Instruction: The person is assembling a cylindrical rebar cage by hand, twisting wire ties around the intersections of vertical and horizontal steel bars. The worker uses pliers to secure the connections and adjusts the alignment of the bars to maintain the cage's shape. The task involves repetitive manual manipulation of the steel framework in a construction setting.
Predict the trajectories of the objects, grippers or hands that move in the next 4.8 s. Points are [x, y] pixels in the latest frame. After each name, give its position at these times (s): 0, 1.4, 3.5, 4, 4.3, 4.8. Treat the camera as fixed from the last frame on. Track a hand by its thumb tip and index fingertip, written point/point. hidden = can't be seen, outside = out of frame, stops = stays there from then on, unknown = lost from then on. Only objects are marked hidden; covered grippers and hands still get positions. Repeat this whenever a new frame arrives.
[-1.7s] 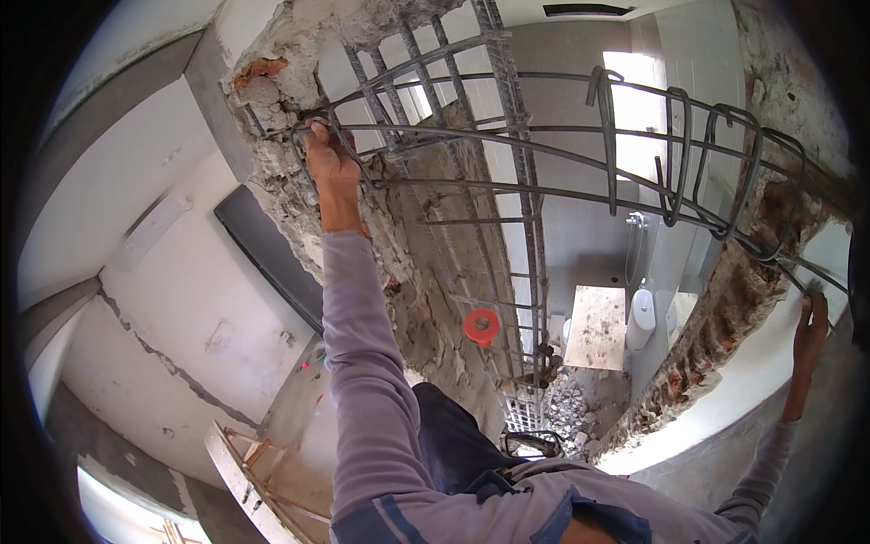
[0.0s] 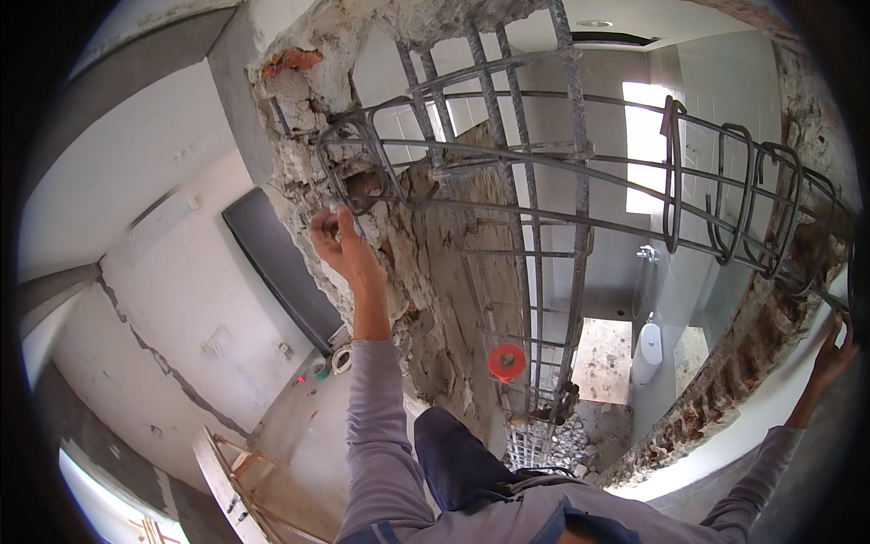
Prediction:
rebar cage with loose stirrups: [571, 166] [666, 170] [574, 183] [605, 182] [550, 167] [620, 183]
left hand: [339, 212]/[332, 212] [326, 123]/[328, 111] [368, 108]/[368, 101] [365, 105]/[366, 115] [388, 111]/[390, 105] [343, 118]/[339, 101]
right hand: [840, 320]/[849, 317] [806, 176]/[813, 167] unknown

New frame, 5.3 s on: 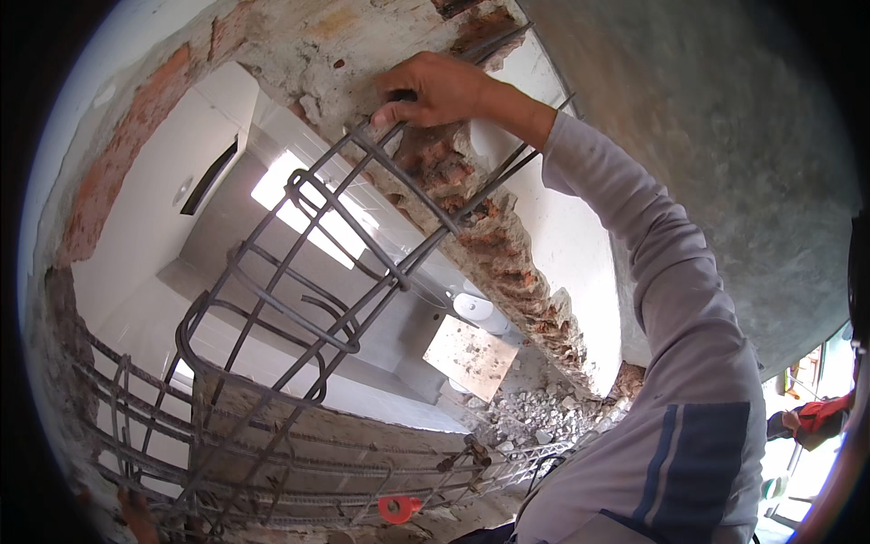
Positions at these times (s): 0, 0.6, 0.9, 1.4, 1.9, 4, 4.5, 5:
rebar cage with loose stirrups: [285, 310] [284, 292] [282, 303] [249, 368] [252, 382] [248, 378] [225, 410] [227, 426]
left hand: [130, 493]/[129, 484] [134, 491]/[125, 483] [135, 491]/[125, 482] [143, 499]/[129, 486] [137, 477]/[136, 472] [137, 512]/[130, 509] [136, 510]/[130, 500] [138, 515]/[131, 509]
right hand: [379, 122]/[384, 101] [380, 109]/[392, 93] [382, 124]/[399, 100] [411, 97]/[410, 81] [414, 87]/[416, 72] unknown

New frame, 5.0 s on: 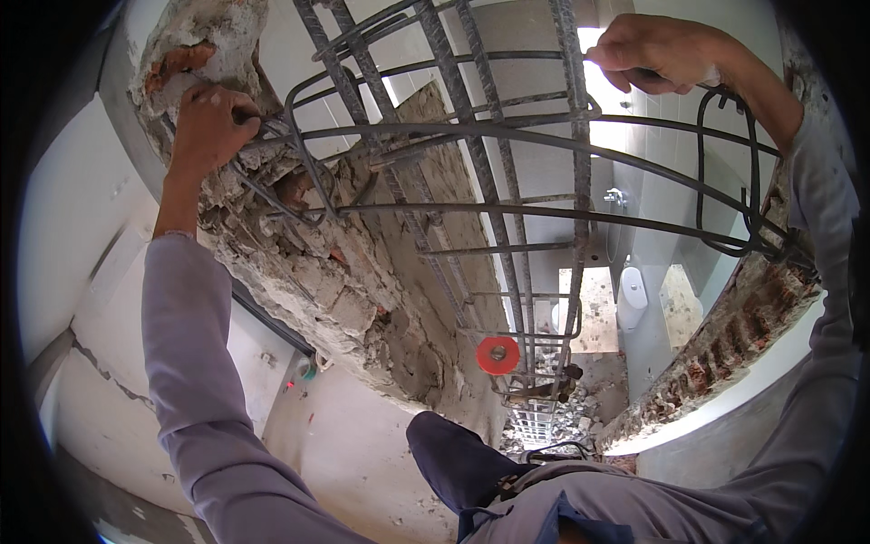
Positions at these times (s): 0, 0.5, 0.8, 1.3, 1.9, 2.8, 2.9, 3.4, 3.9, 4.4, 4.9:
rebar cage with loose stirrups: [530, 143] [533, 140] [527, 130] [472, 129] [389, 131] [410, 127] [401, 129] [386, 118] [387, 132] [401, 126] [554, 101]
rectangular steel stirrup: [269, 180] [271, 180] [267, 171] [286, 166] [269, 152] [295, 146] [274, 152] [281, 148] [289, 149] [293, 148] [272, 159]
left hand: [248, 121]/[246, 111] [259, 181]/[243, 195] [293, 208]/[268, 211] [290, 242]/[339, 204] [281, 206]/[312, 172] [297, 209]/[325, 162] [278, 211]/[311, 162] [277, 200]/[308, 151] [295, 195]/[344, 177] [306, 186]/[336, 175] [309, 190]/[296, 195]
right hand: [591, 63]/[649, 85] [587, 74]/[606, 88] [595, 70]/[610, 78] [297, 74]/[289, 60] [250, 105]/[243, 102] [277, 94]/[284, 86] [263, 95]/[270, 87] [263, 85]/[266, 83] [277, 98]/[278, 89] [287, 93]/[289, 87] [277, 96]/[268, 93]

